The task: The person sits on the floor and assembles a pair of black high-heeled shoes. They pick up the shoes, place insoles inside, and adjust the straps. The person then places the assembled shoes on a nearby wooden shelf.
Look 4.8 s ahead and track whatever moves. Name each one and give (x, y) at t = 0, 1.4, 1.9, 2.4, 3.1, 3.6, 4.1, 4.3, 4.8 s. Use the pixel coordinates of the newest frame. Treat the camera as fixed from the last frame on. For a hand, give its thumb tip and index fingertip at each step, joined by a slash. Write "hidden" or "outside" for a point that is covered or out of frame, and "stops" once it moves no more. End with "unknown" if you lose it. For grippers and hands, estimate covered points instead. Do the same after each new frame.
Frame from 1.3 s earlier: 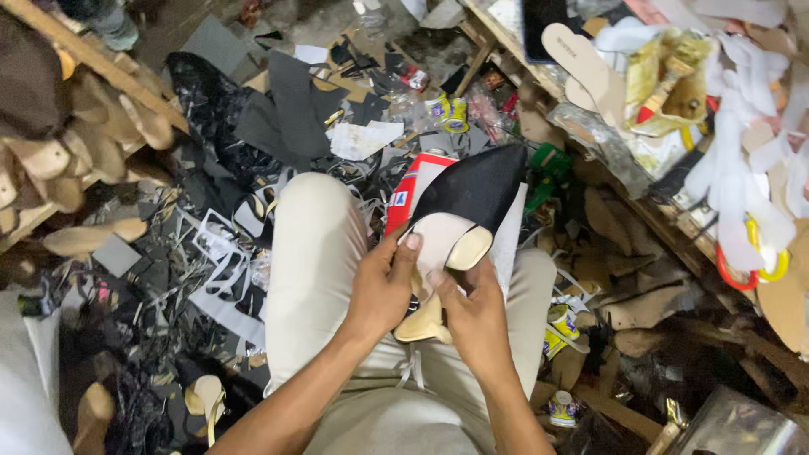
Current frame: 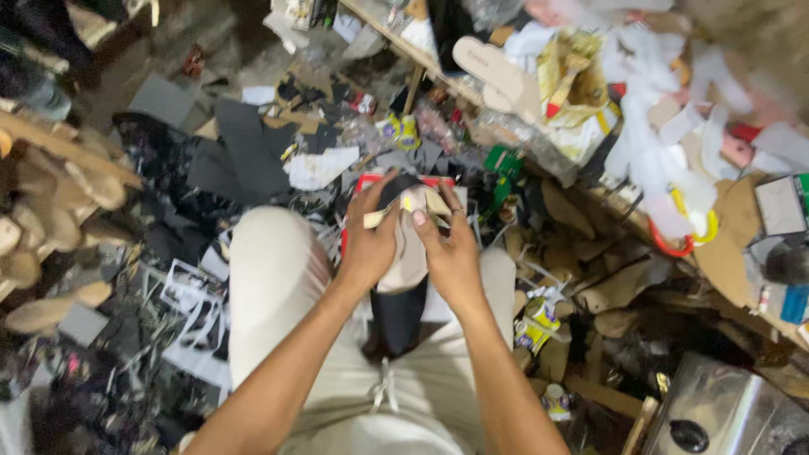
black high-heeled shoe with beige insole: (402, 259) (404, 264) (406, 257) (399, 239) (409, 232) (408, 264) (414, 205) (412, 208) (422, 226)
left hand: (396, 204)/(391, 174) (405, 206)/(405, 188) (405, 198)/(405, 183) (362, 181)/(375, 186) (398, 260)/(394, 226) (397, 220)/(389, 190) (417, 204)/(376, 148) (419, 216)/(390, 162) (417, 237)/(399, 192)
right hand: (421, 217)/(441, 187) (425, 250)/(439, 213) (422, 211)/(459, 165) (436, 261)/(462, 230) (456, 173)/(457, 155) (425, 241)/(431, 211) (438, 199)/(456, 171) (435, 241)/(442, 237) (429, 266)/(441, 265)

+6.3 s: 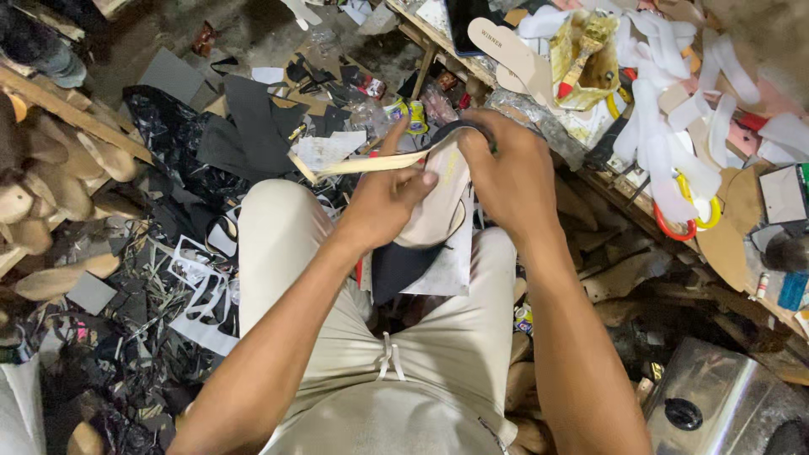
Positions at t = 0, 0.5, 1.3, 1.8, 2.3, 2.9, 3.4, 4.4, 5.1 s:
black high-heeled shoe with beige insole: (427, 209) (421, 216) (419, 224) (421, 223) (424, 224) (468, 214) (440, 206) (156, 169) (175, 316)
red and white work board: (427, 246) (427, 246) (427, 246) (427, 246) (427, 246) (427, 246) (427, 246) (358, 208) (404, 198)
left hand: (430, 178)/(401, 125) (422, 155)/(411, 120) (420, 159)/(424, 146) (424, 160)/(429, 145) (421, 157)/(424, 146) (375, 210)/(386, 186) (414, 195)/(412, 177) (143, 157)/(200, 149) (175, 318)/(150, 335)
right hand: (468, 140)/(470, 117) (448, 158)/(447, 139) (442, 182)/(453, 147) (441, 163)/(469, 130) (439, 229)/(473, 180) (560, 143)/(546, 151) (452, 194)/(465, 162) (357, 148)/(354, 144) (424, 179)/(422, 177)

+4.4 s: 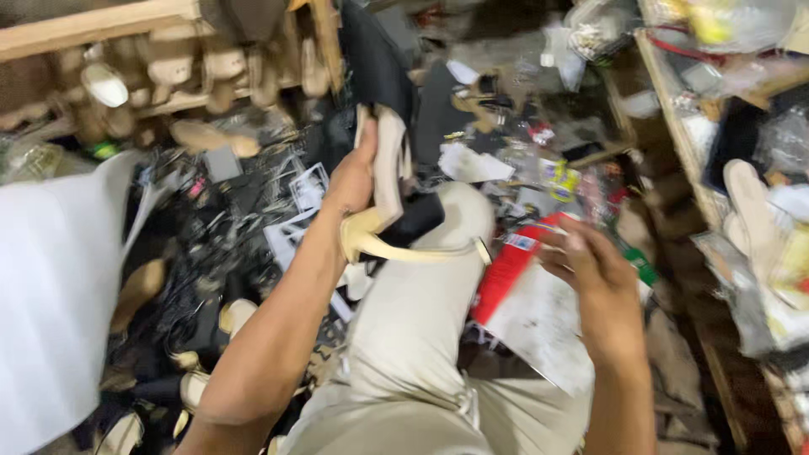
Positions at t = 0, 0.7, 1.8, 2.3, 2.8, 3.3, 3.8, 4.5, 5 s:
black high-heeled shoe with beige insole: (382, 139) (273, 236) (248, 257) stops
black high-heeled shoe with white padding: hidden hidden (335, 218) (393, 175) (575, 315) (554, 337) (542, 327) (549, 329) (579, 326)
red and white work board: (550, 297) (561, 292) (568, 308) (541, 305) stops
left hand: (385, 128)/(417, 139) (276, 240)/(245, 238) (327, 224)/(326, 214) (239, 192)/(277, 190) (554, 244)/(566, 217) (582, 311)/(600, 242) (586, 283)/(589, 256) (584, 269)/(582, 246) (570, 312)/(546, 233)
right hand: (573, 238)/(558, 225) (588, 286)/(579, 278) (582, 307)/(578, 300) (593, 274)/(567, 227) (568, 418)/(585, 407) (570, 331)/(606, 322) (551, 307)/(573, 302) (553, 342)/(588, 332) (612, 384)/(616, 368)

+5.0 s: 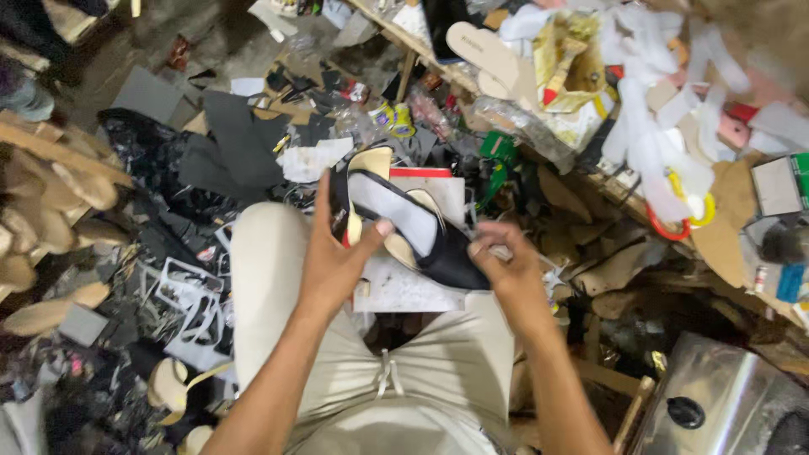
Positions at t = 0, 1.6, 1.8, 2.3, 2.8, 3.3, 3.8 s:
black high-heeled shoe with white padding: (411, 227) (396, 198) stops
cream insole: hidden (254, 298) (205, 290) (199, 268) (190, 269) stops
cream insole: hidden hidden (272, 331) (272, 331) (285, 326) (195, 304) (238, 264)
left hand: (387, 223)/(332, 172) (275, 302)/(260, 304) (222, 292)/(226, 302) (208, 277)/(219, 285) (297, 338)/(287, 342) (178, 324)/(190, 311) (244, 291)/(248, 255)
right hand: (476, 250)/(476, 235) (502, 161)/(506, 156) (499, 167)/(504, 162) (512, 230)/(515, 219) (600, 255)/(608, 247) (323, 280)/(312, 244) (256, 236)/(266, 227)

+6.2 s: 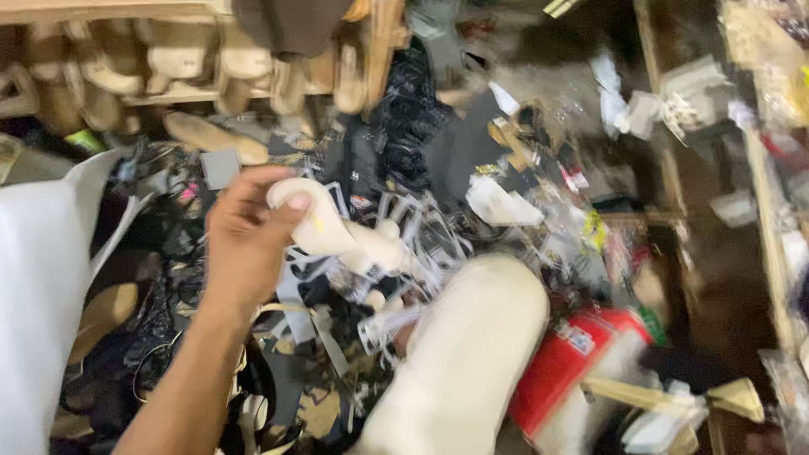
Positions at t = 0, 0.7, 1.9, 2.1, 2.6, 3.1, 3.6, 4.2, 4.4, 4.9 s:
cream insole: (329, 230) (448, 269) (336, 224) stops
cream insole: hidden hidden (366, 305) (358, 292) (366, 284) (664, 306) (669, 373) (471, 237) stops
cream insole: hidden hidden hidden (411, 293) (411, 293) (411, 293) (411, 293) (400, 270) (426, 295) (463, 354)
thin white scrap strip: hidden hidden hidden hidden hidden hidden hidden (376, 268) (384, 263) (411, 324)
left hand: (306, 208)/(293, 181) (470, 233)/(466, 214) (374, 305)/(364, 299) (357, 288)/(353, 287) (372, 354)/(355, 305) (362, 279)/(367, 261) (385, 274)/(384, 266) (376, 277)/(379, 263) (386, 312)/(390, 295) (455, 360)/(433, 338)

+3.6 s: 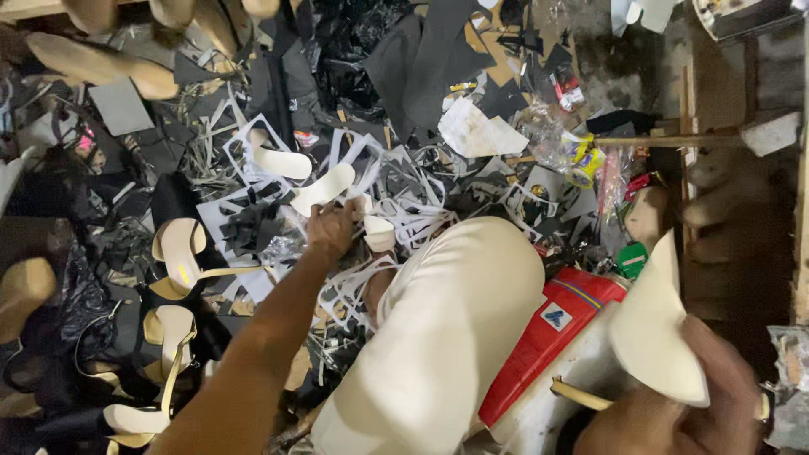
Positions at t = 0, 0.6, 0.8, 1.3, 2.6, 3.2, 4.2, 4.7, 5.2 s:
cream insole: (657, 322) (447, 170) (447, 170) (447, 170) (447, 170) (447, 170) (447, 170) (447, 170) hidden
cream insole: (377, 227) (355, 218) (367, 264) (387, 360) outside outside outside (568, 441) (580, 378)
thin white scrap strip: hidden (325, 219) (305, 228) (303, 340) hidden hidden hidden hidden hidden
left hand: (351, 217)/(350, 206) (326, 229)/(328, 213) (315, 288)/(316, 269) (377, 375)/(341, 353) unknown
right hand: (653, 340)/(692, 317) (513, 363)/(525, 317) (412, 355)/(441, 288) (460, 396)/(456, 384) outside outside outside (617, 445)/(611, 438) (627, 383)/(622, 384)

